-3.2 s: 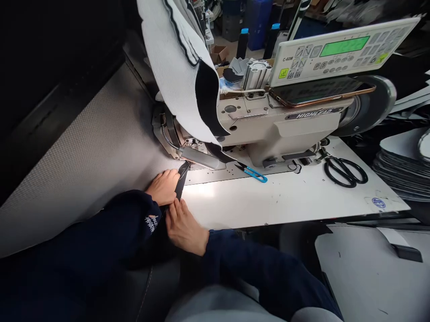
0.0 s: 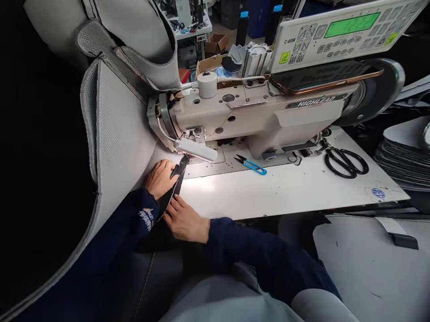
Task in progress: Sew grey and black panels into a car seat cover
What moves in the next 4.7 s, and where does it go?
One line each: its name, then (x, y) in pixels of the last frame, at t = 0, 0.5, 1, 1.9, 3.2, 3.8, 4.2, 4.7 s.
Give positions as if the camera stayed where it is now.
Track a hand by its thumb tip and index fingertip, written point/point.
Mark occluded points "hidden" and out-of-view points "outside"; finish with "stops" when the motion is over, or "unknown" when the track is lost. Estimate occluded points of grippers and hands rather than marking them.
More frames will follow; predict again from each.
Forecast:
grey and black car seat cover: (111, 148) (109, 147) (106, 148) (103, 154) (106, 154) (99, 159) (102, 157) (107, 161)
left hand: (177, 174)/(175, 174) (178, 182)/(182, 174) (179, 174)/(178, 176) (180, 174)/(183, 170) (179, 172)/(178, 176) (185, 173)/(187, 175) (187, 176)/(189, 175) (183, 192)/(186, 194)
right hand: (168, 226)/(162, 212) (167, 212)/(174, 216) (183, 213)/(177, 204) (188, 189)/(184, 186) (194, 188)/(193, 190) (194, 187)/(193, 189) (195, 209)/(185, 195) (188, 222)/(181, 209)

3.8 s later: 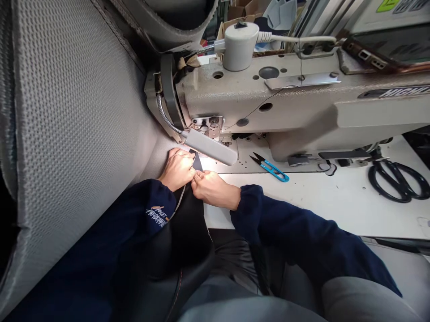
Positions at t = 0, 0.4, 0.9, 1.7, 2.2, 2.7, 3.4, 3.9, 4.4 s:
grey and black car seat cover: (87, 143) (92, 141) (98, 146) (106, 145) (115, 146) (111, 144) (110, 145) (115, 142) (120, 142)
left hand: (190, 168)/(192, 170) (192, 171)/(194, 169) (186, 190)/(188, 191) (190, 181)/(192, 187) (185, 188)/(191, 184) (188, 188)/(190, 192) (189, 184)/(193, 191) (190, 172)/(195, 175) (189, 176)/(190, 182)
right hand: (198, 184)/(198, 186) (197, 210)/(188, 193) (188, 224)/(181, 209) (187, 208)/(187, 205) (187, 211)/(186, 208) (184, 213)/(181, 209) (185, 206)/(185, 204) (188, 187)/(187, 187) (192, 216)/(181, 214)

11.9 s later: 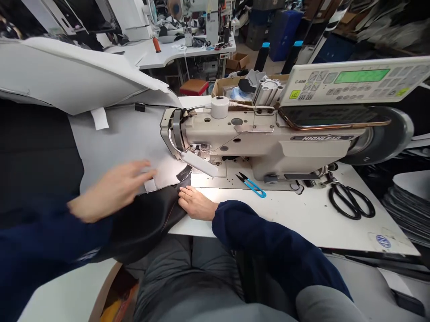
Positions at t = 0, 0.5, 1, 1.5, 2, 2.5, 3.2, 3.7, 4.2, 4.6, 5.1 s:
grey and black car seat cover: (107, 152) (111, 158) (113, 159) (117, 157) (117, 158) (114, 161) (115, 164) (113, 159) stops
left hand: (136, 181)/(150, 173) (182, 174)/(183, 175) (179, 182)/(184, 175) (186, 174)/(188, 175) (185, 179)/(187, 180) (188, 172)/(189, 176) (184, 182)/(185, 177) (175, 184)/(184, 178) (176, 182)/(179, 179) (178, 181)/(185, 177) unknown
right hand: (183, 203)/(182, 203) (186, 202)/(185, 193) (188, 193)/(186, 189) (184, 193)/(185, 190) (192, 191)/(191, 193) (191, 191)/(188, 190) (188, 198)/(186, 190) (193, 193)/(191, 195) stops

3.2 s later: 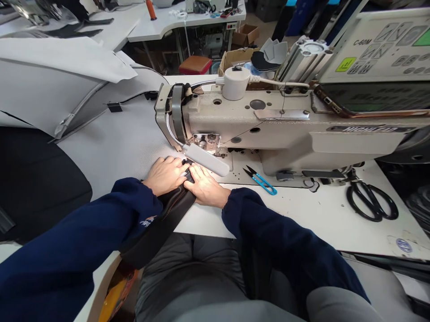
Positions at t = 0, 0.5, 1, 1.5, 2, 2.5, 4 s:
grey and black car seat cover: (101, 157) (99, 150) (99, 151) (100, 151) (101, 152) (99, 156) (92, 175)
left hand: (184, 177)/(185, 170) (174, 178)/(184, 172) (176, 176)/(179, 173) (178, 176)/(185, 170) unknown
right hand: (188, 194)/(186, 185) (194, 188)/(192, 190) (192, 190)/(191, 190) (189, 190)/(189, 190) (191, 189)/(190, 189) (192, 184)/(189, 183) (183, 193)/(184, 202)

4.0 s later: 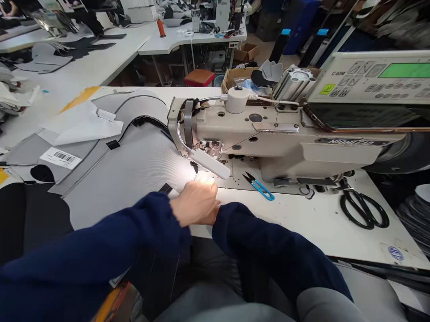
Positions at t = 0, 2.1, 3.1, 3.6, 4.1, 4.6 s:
grey and black car seat cover: (104, 174) (105, 173) (106, 175) (93, 186) (83, 187) (101, 177)
right hand: (185, 196)/(186, 204) (191, 200)/(185, 187) unknown

